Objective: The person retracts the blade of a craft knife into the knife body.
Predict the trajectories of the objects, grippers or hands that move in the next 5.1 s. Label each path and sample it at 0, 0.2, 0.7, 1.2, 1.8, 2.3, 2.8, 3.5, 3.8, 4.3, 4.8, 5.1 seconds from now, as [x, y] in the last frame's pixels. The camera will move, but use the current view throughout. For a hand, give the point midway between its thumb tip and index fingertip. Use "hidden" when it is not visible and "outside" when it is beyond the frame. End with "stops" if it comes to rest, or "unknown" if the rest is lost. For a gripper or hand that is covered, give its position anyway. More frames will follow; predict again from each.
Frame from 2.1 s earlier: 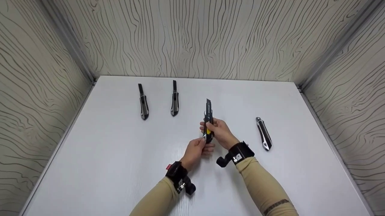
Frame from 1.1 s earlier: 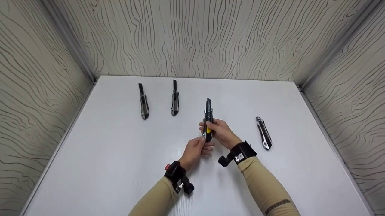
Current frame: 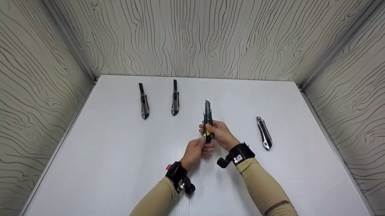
black utility knife with yellow slider: [208, 121] [208, 121] [209, 122] [210, 123] [206, 122] [204, 121] [205, 122] [211, 121] [216, 122] [232, 123] [247, 127] [250, 129]
left hand: [212, 145] [212, 145] [212, 145] [213, 146] [209, 145] [209, 144] [209, 146] [215, 145] [219, 146] [233, 149] [246, 155] [246, 156]
right hand: [209, 129] [209, 129] [209, 130] [210, 131] [208, 131] [207, 132] [206, 134] [214, 133] [219, 132] [234, 134] [248, 137] [251, 139]

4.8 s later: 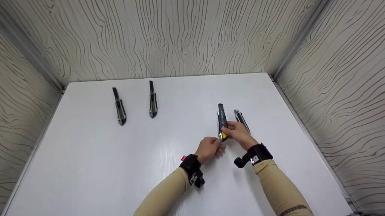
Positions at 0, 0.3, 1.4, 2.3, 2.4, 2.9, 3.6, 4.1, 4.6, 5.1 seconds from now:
black utility knife with yellow slider: [223, 122] [226, 124] [227, 127] stops
left hand: [227, 149] [227, 150] [219, 149] [216, 149] [215, 149] [207, 144] [171, 129] [157, 121] [161, 118] [161, 117]
right hand: [227, 131] [230, 132] [233, 135] [237, 136] [238, 135] [229, 130] [189, 132] [186, 131] [186, 129] [188, 129]

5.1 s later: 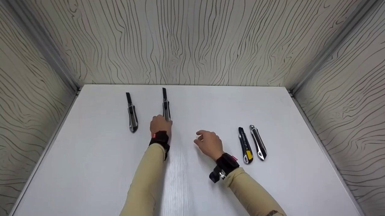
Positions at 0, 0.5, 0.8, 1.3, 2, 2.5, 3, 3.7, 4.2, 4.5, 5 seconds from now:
silver and black utility knife: [166, 109] [167, 110] [170, 109] [175, 112] [197, 125] [206, 133] [206, 134] stops
left hand: [173, 127] [174, 127] [176, 128] [180, 131] [198, 145] [207, 152] [207, 154] [207, 157] [209, 158] [209, 159] [210, 161]
right hand: [200, 143] [202, 142] [203, 142] [207, 141] [210, 133] [213, 131] [211, 133] [209, 134] [208, 131] stops

